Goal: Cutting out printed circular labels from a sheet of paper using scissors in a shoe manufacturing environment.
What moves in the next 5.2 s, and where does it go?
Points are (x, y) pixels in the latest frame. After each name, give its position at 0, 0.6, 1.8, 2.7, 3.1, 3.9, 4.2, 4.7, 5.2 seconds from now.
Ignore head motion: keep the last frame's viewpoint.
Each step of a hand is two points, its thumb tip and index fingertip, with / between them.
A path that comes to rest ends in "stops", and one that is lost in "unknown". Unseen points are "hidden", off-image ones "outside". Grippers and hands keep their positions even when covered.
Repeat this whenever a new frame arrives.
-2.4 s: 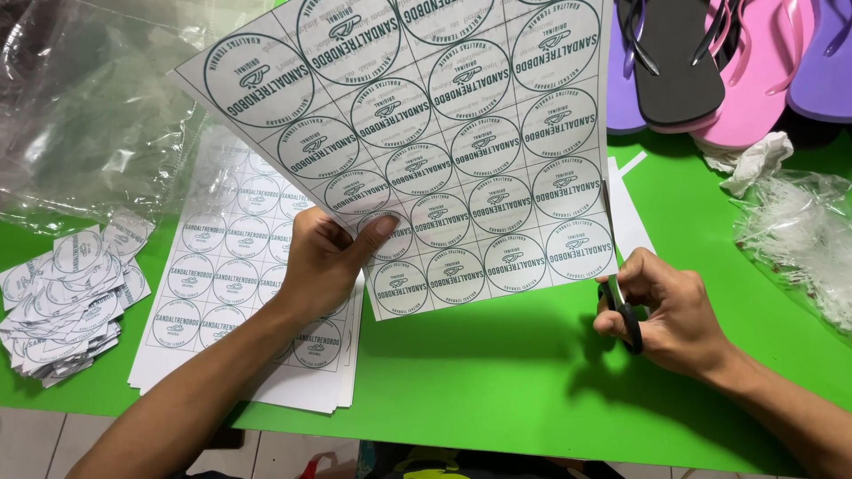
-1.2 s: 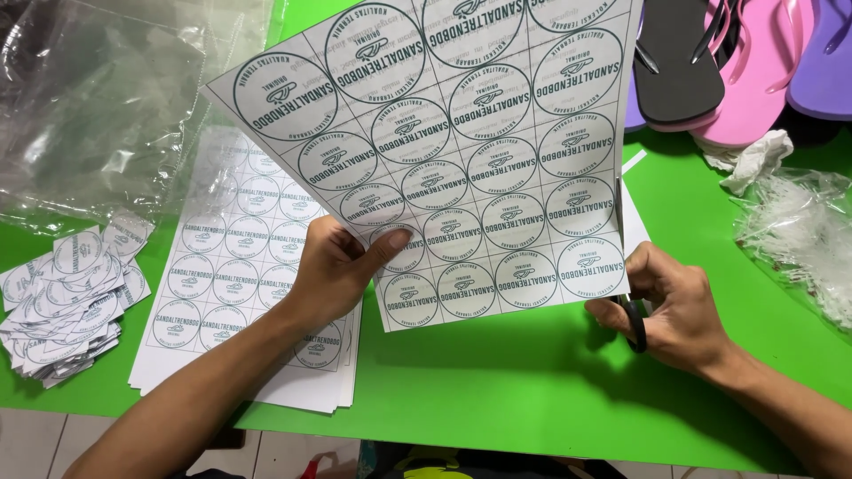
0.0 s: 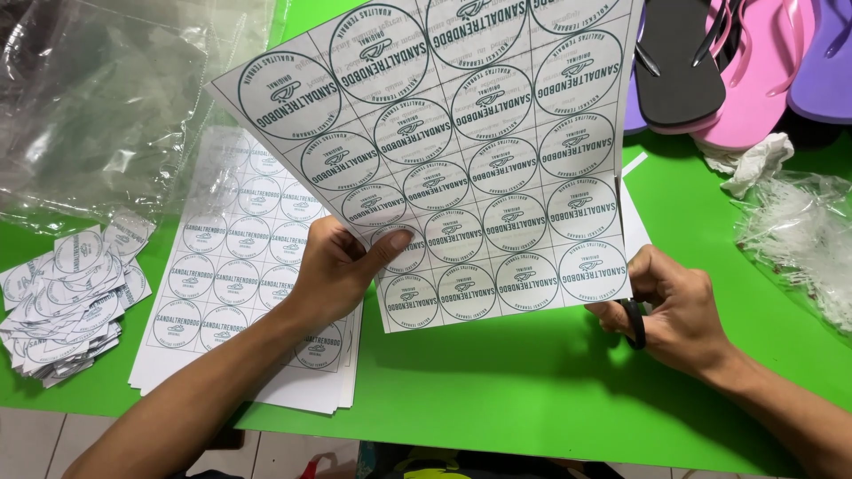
printed label sheet: (466, 160) (461, 178) (475, 204) (477, 209) (477, 209) (478, 207) (477, 208) (486, 223) (486, 223)
black-handled scissors: (631, 295) (633, 316) (631, 293) (630, 287) (629, 287) (631, 299) stops
left hand: (409, 238)/(355, 279) (392, 220)/(346, 267) (407, 233)/(354, 272) (406, 238)/(354, 280) (406, 237)/(353, 278) (406, 236)/(349, 272) (405, 236)/(355, 278) (416, 244)/(355, 285) (416, 244)/(356, 282)
right hand: (595, 308)/(625, 298) (598, 328)/(628, 299) (596, 328)/(623, 300) (595, 315)/(623, 297) stops

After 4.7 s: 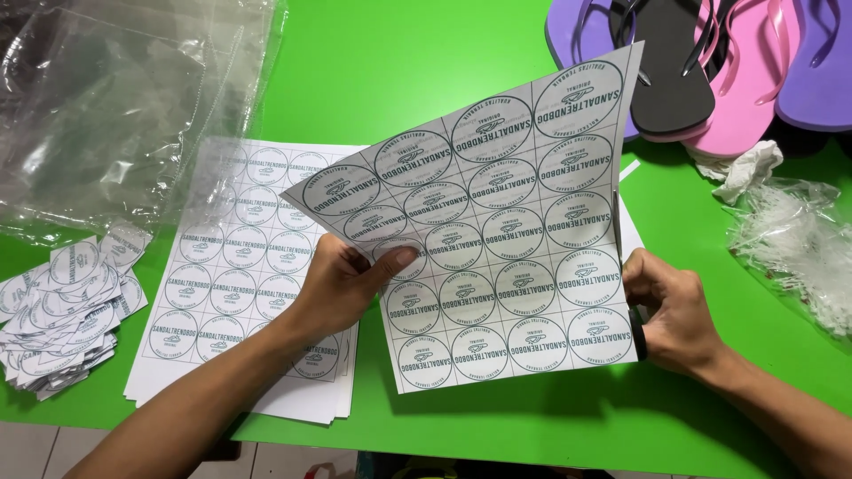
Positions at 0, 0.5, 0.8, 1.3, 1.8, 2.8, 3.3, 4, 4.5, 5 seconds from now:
printed label sheet: (482, 233) (482, 233) (481, 233) (481, 232) (481, 233) (479, 231) (486, 243) (497, 256) stops
black-handled scissors: (632, 309) (631, 306) (631, 303) (631, 302) (634, 305) (627, 299) (626, 290) (635, 291) stops
left hand: (413, 254)/(352, 295) (412, 253)/(354, 292) (413, 255)/(352, 293) (413, 254)/(354, 291) (417, 256)/(361, 296) (412, 248)/(368, 286) (421, 259)/(383, 290) (430, 279)/(392, 299) (428, 278)/(434, 276) (426, 277)/(436, 267)

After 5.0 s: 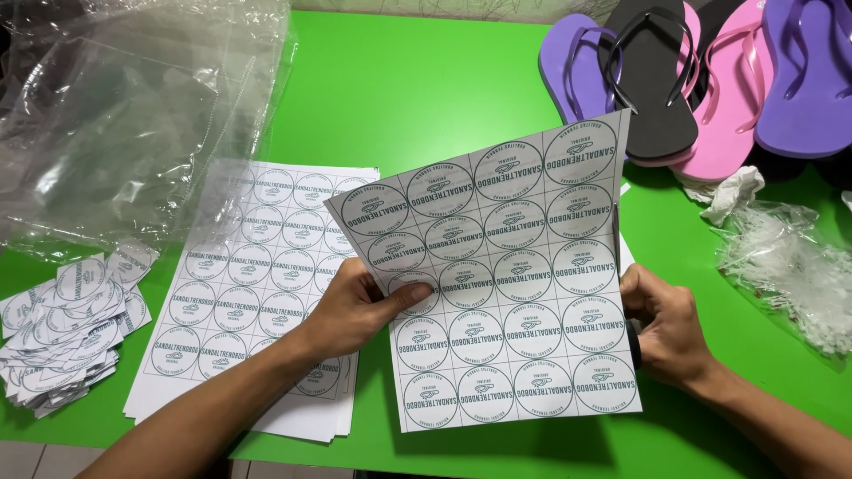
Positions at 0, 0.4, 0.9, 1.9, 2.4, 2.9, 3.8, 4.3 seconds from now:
printed label sheet: (494, 273) (494, 272) (493, 272) (502, 290) (502, 289) (501, 284) (508, 304) (508, 305)
left hand: (428, 292)/(438, 283) (427, 291)/(441, 273) (427, 293)/(439, 276) (435, 305)/(444, 296) (435, 305)/(437, 308) (434, 298)/(380, 317) (426, 289)/(413, 298) (427, 289)/(410, 302)

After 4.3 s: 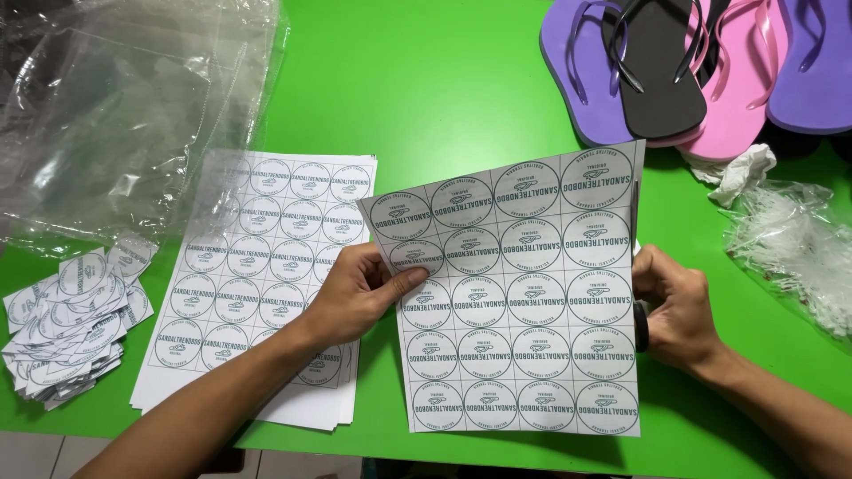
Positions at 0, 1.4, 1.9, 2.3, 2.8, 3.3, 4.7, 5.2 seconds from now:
printed label sheet: (507, 293) (512, 299) (511, 299) (513, 308) (514, 312) (513, 310) (479, 230) (488, 210)
black-handled scissors: (636, 286) (639, 281) (638, 282) (640, 280) (641, 278) (641, 278) (671, 234) (718, 231)
left hand: (424, 278)/(408, 292) (428, 284)/(430, 286) (428, 284)/(436, 276) (429, 287)/(440, 277) (429, 288)/(440, 274) (430, 287)/(441, 273) (394, 242)/(396, 234) (399, 272)/(395, 278)
right hand: (593, 314)/(639, 300) (596, 308)/(639, 297) (599, 299)/(640, 297) (597, 307)/(645, 292) (599, 301)/(644, 293) (601, 299)/(641, 293) (687, 270)/(624, 245) (642, 279)/(672, 239)

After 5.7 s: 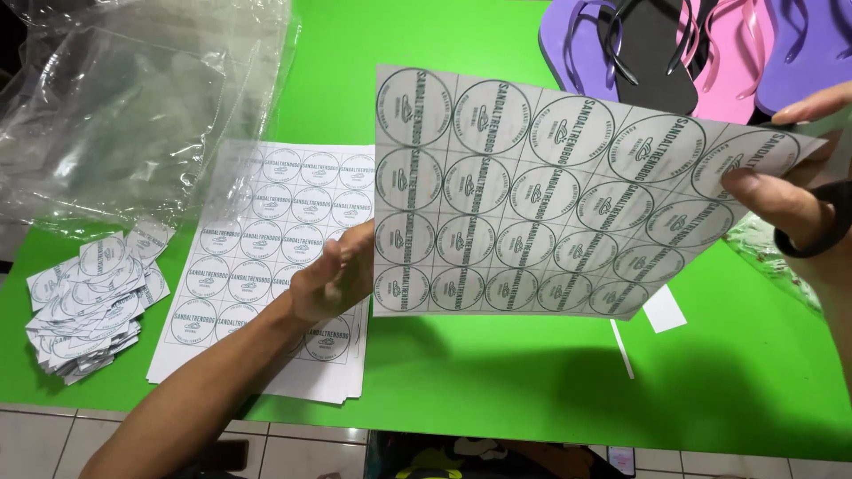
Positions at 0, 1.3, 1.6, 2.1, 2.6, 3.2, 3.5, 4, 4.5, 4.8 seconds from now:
printed label sheet: (552, 197) (436, 138) (420, 128) stops
black-handled scissors: (819, 220) (674, 176) (610, 264) (596, 282) (594, 280) (593, 275) stops
left hand: (330, 237)/(352, 236) (398, 205)/(392, 229) (396, 208)/(349, 213) (400, 201)/(400, 192) (408, 204)/(381, 230) (409, 206)/(365, 246) (408, 210)/(360, 253) (411, 209)/(366, 249) (410, 207)/(366, 249) (411, 207)/(373, 248)
right hand: (722, 171)/(736, 159) (633, 211)/(644, 184) (588, 300)/(604, 272) (580, 319)/(596, 292) (578, 315)/(595, 290) stops

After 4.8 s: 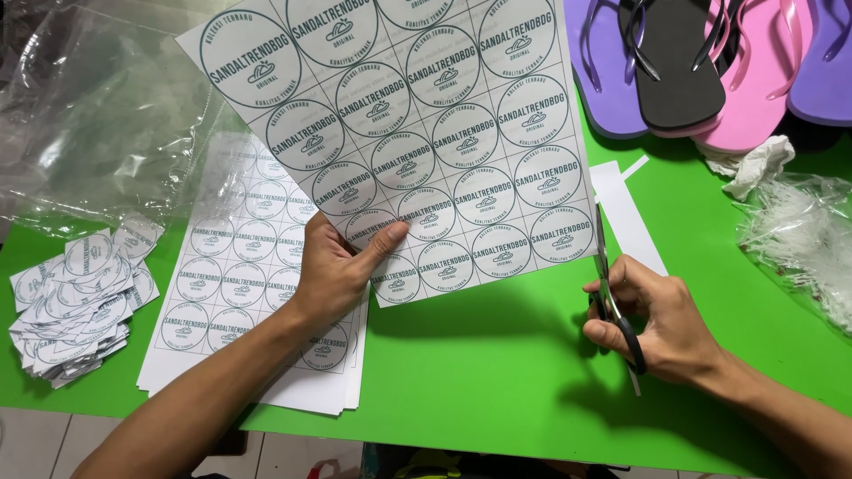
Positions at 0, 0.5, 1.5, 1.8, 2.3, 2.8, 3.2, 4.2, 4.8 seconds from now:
left hand: (410, 225)/(368, 269) (411, 226)/(367, 267) (409, 222)/(394, 245) (407, 223)/(385, 253) (408, 223)/(362, 266) (408, 224)/(358, 270) (408, 225)/(358, 273) (406, 222)/(365, 267) (405, 229)/(408, 208)

